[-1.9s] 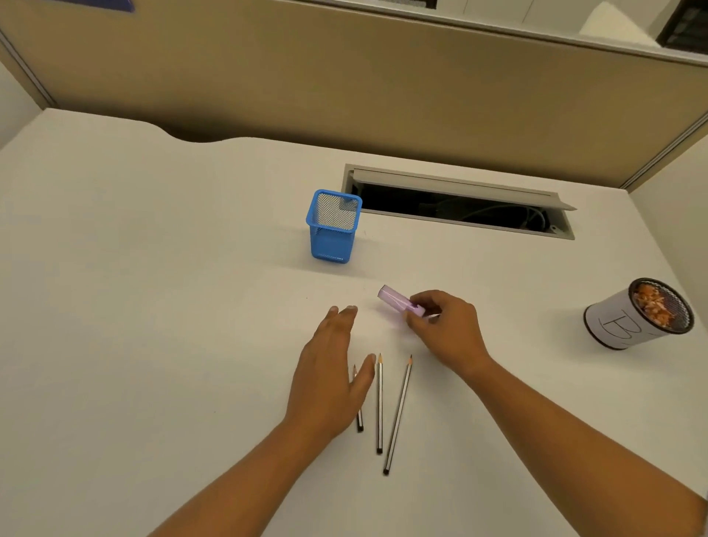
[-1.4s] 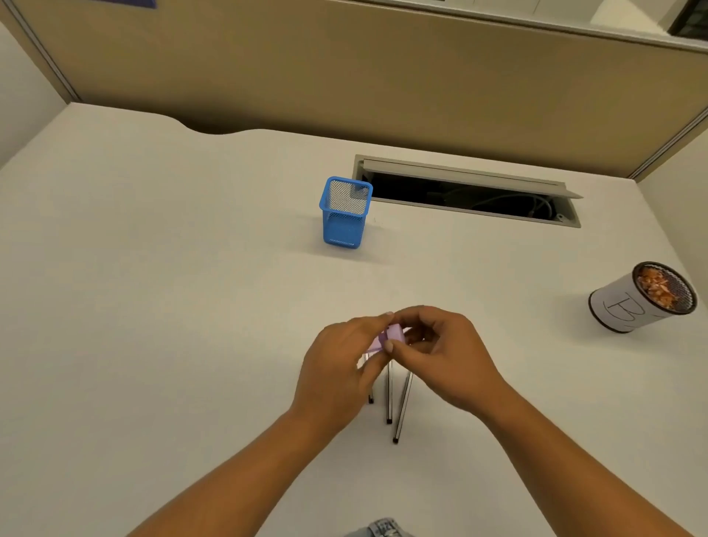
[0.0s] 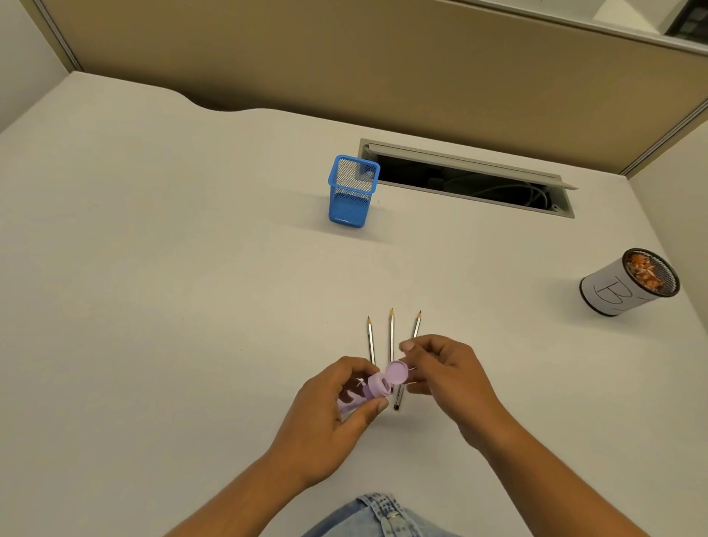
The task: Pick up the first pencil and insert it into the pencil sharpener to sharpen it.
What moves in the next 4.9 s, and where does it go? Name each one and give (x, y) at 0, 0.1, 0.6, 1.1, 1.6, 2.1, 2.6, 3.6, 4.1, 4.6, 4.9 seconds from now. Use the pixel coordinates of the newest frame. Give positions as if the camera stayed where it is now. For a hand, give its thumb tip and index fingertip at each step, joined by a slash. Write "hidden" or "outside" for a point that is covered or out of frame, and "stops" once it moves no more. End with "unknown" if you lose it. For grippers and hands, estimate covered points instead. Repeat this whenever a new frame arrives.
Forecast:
purple pencil sharpener: (365, 394) (365, 390) (363, 362) (361, 348) (373, 379) (381, 399) (374, 400) (371, 414) (370, 413) (377, 403) (384, 433)
long striped pencil: (410, 357) (408, 361) (435, 351) (461, 351) (474, 383) (471, 381) (474, 384) (471, 393) (470, 402) (479, 377) (463, 428)
left hand: (386, 398)/(381, 372) (385, 397)/(378, 368) (382, 369)/(376, 346) (384, 353)/(386, 327) (396, 369)/(405, 360) (393, 365)/(404, 373) (413, 398)/(418, 369) (418, 444)/(392, 414) (420, 423)/(409, 399) (431, 419)/(418, 394) (426, 447)/(418, 419)
right hand: (407, 344)/(400, 351) (414, 339)/(418, 341) (431, 339)/(434, 330) (459, 354)/(452, 348) (468, 397)/(453, 388) (485, 393)/(467, 379) (492, 392)/(487, 378) (485, 396)/(488, 386) (469, 404)/(499, 415) (482, 380)/(502, 374) (462, 429)/(504, 434)

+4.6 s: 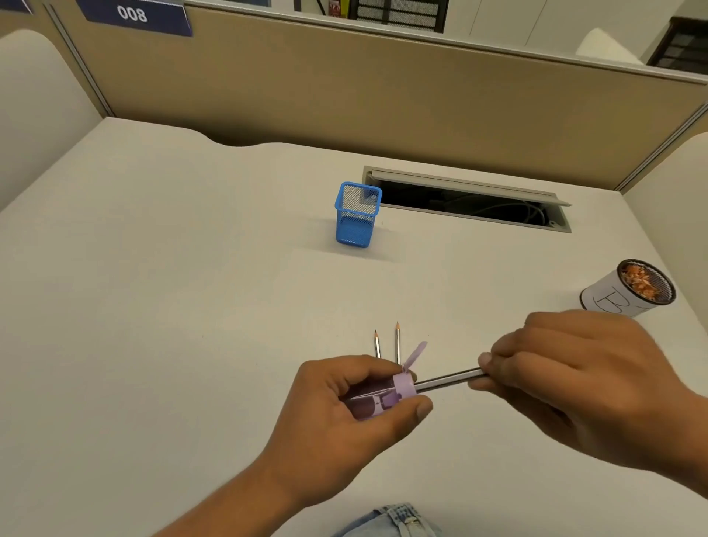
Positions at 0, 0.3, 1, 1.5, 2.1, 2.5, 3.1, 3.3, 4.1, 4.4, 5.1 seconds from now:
purple pencil sharpener: (382, 395) (390, 427) (393, 427) (385, 414) (380, 418) (375, 422) (380, 408) (381, 420) (375, 400) (381, 411) (367, 378)
long striped pencil: (473, 374) (463, 423) (466, 429) (471, 407) (478, 386) (465, 412) (469, 399) (458, 420) (450, 395) (448, 413) (461, 394)
left hand: (429, 408)/(418, 387) (429, 439)/(421, 414) (431, 435)/(420, 414) (432, 428)/(424, 408) (431, 430)/(420, 414) (423, 435)/(413, 412) (426, 421)/(420, 398) (423, 432)/(414, 407) (414, 415)/(410, 389) (417, 426)/(412, 397) (401, 388)/(400, 361)
right hand: (475, 375)/(494, 370) (461, 423)/(499, 426) (460, 426)/(507, 437) (462, 410)/(503, 420) (484, 388)/(507, 373) (458, 411)/(507, 412) (459, 405)/(512, 409) (456, 426)/(490, 416) (455, 407)/(469, 402) (439, 398)/(474, 446) (441, 377)/(479, 424)

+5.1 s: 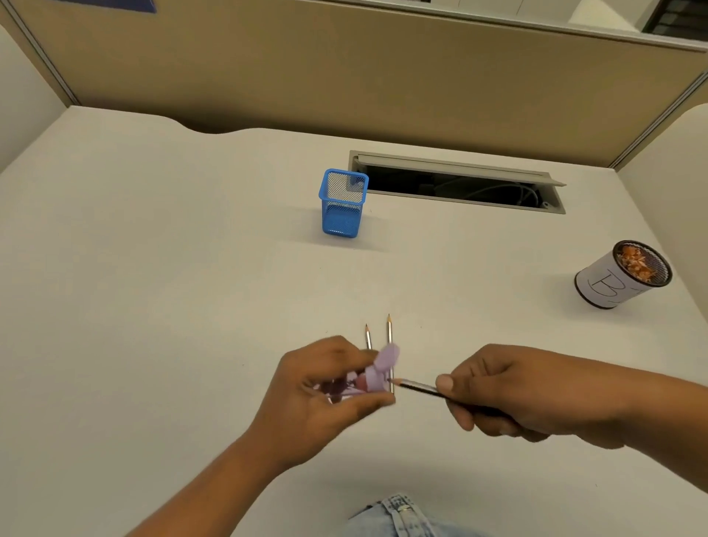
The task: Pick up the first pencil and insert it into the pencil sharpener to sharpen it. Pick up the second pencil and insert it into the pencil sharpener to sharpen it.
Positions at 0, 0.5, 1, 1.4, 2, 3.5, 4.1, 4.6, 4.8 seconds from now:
purple pencil sharpener: (354, 383) (353, 358) (358, 359) stops
long striped pencil: (454, 397) (433, 330) (427, 332) (426, 330) (424, 331) (426, 329) (433, 337) stops
left hand: (390, 393)/(389, 363) (379, 362)/(375, 336) (382, 364)/(379, 336) (383, 359)/(380, 333) (386, 363)/(382, 335) (390, 359)/(386, 331) stops
right hand: (432, 380)/(473, 429) (428, 332)/(426, 338) (419, 335)/(422, 333) (419, 335)/(423, 334) (422, 338)/(422, 336) (426, 332)/(426, 339) (437, 327)/(429, 334) (437, 329)/(433, 335) (432, 326)/(436, 330)

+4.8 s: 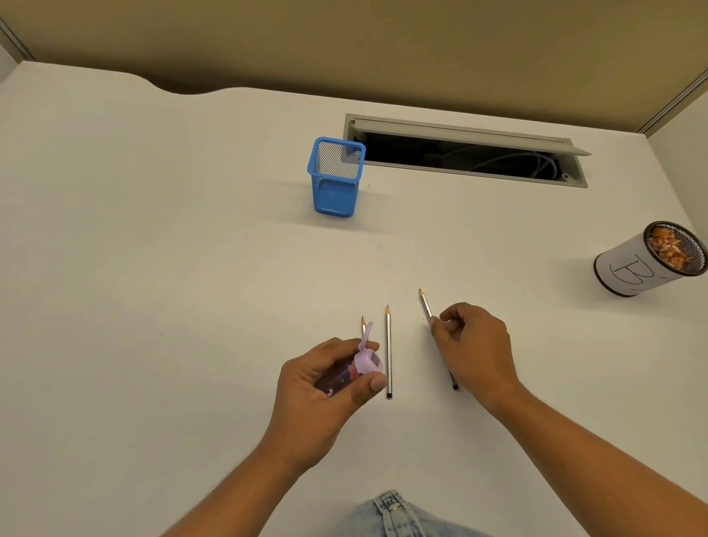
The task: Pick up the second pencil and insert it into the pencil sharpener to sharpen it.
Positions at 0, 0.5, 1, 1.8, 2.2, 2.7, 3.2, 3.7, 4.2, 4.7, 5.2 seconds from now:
purple pencil sharpener: (351, 371) (348, 386) (332, 433) (314, 459) (326, 463) (354, 497) (380, 496) (387, 536) (382, 516) (320, 465) (308, 440)
long striped pencil: (439, 339) (435, 354) stops
medium striped pencil: (389, 352) (389, 352) (403, 355) (433, 507) (424, 491) outside (474, 523) outside outside (451, 488) (413, 379)
left hand: (385, 375)/(379, 343) (389, 386)/(380, 359) (366, 440)/(360, 393) (368, 467)/(361, 423) (382, 488)/(377, 434) (410, 515)/(400, 477) (435, 520)/(425, 482) outside/(429, 507) (431, 531)/(420, 489) (371, 480)/(365, 443) (353, 441)/(352, 416)
right hand: (435, 319)/(439, 323) (384, 359)/(398, 355) (406, 363)/(401, 354) (442, 466)/(410, 441) (446, 436)/(442, 430) (436, 502)/(463, 472) (443, 490)/(480, 477) (443, 514)/outside (436, 501)/(510, 528) (447, 449)/(491, 500) (416, 360)/(410, 398)

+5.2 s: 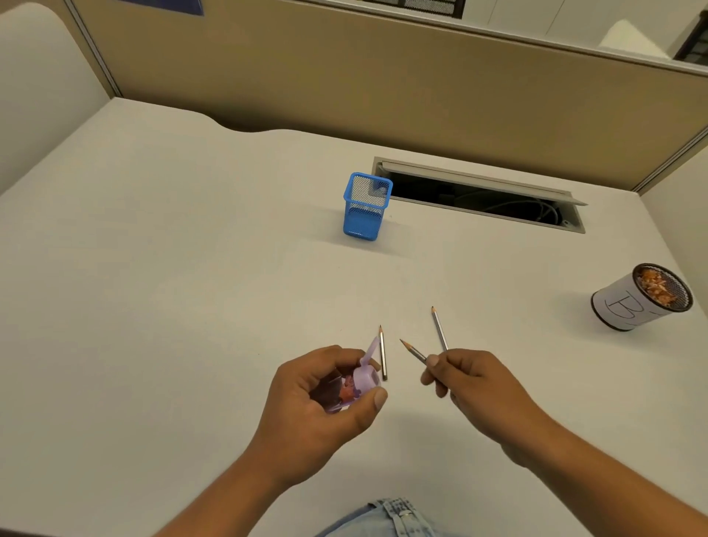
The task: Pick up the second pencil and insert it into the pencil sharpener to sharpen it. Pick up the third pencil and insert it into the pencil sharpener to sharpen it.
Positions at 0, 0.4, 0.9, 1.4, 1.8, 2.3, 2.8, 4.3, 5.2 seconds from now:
purple pencil sharpener: (347, 389) (350, 377) (345, 363) (345, 363) (352, 355) (359, 371) (371, 419) (377, 486) (390, 462)
medium striped pencil: (428, 362) (419, 352) stops
short striped pencil: (383, 353) (383, 353) (383, 353) (383, 353) (378, 342) (447, 352) (455, 428) (458, 500) (449, 462)
left hand: (383, 392)/(383, 373) (380, 380)/(380, 359) (376, 365)/(375, 339) (375, 366)/(374, 339) (381, 357)/(381, 333) (398, 379)/(394, 346) (420, 439)/(409, 402) (429, 502)/(422, 459) (439, 479)/(436, 441)
right hand: (430, 354)/(424, 385) (418, 356)/(414, 354) (411, 350)/(415, 347) (401, 345)/(405, 345) (375, 351)/(379, 344) (473, 359)/(453, 351) (463, 428)/(460, 417) (423, 488)/(427, 477) (456, 453)/(474, 444)

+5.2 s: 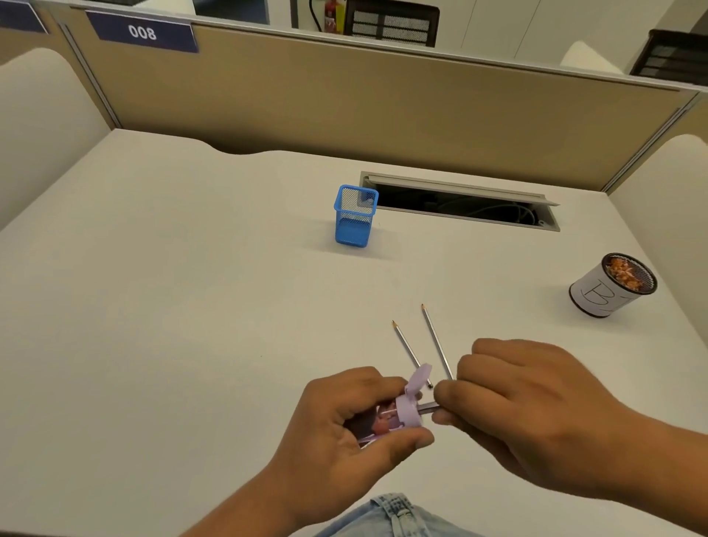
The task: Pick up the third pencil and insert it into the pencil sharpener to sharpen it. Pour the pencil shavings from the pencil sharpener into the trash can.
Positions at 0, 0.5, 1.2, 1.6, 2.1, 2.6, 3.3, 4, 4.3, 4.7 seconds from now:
purple pencil sharpener: (384, 419) (367, 407) (337, 360) (334, 357) (330, 358) (333, 352) (382, 401) (628, 307) hidden hidden
short striped pencil: (431, 406) (426, 400) (398, 348) (382, 347) (382, 348) (382, 348) (382, 348) (382, 348) hidden hidden
left hand: (427, 428)/(423, 398) (398, 409)/(393, 389) (363, 359)/(359, 344) (360, 357)/(355, 340) (360, 355)/(357, 337) (356, 357)/(362, 356) (392, 372)/(393, 415) (642, 322)/(648, 294) (631, 265)/(628, 270) (612, 256)/(622, 259)
right hand: (440, 406)/(457, 403) (421, 384)/(459, 426) (399, 349)/(393, 350) (384, 344)/(384, 345) (376, 307)/(377, 317) (348, 343)/(341, 337) (373, 410)/(369, 370) (661, 261)/(640, 280) (653, 238)/(663, 256) (652, 235)/(649, 254)

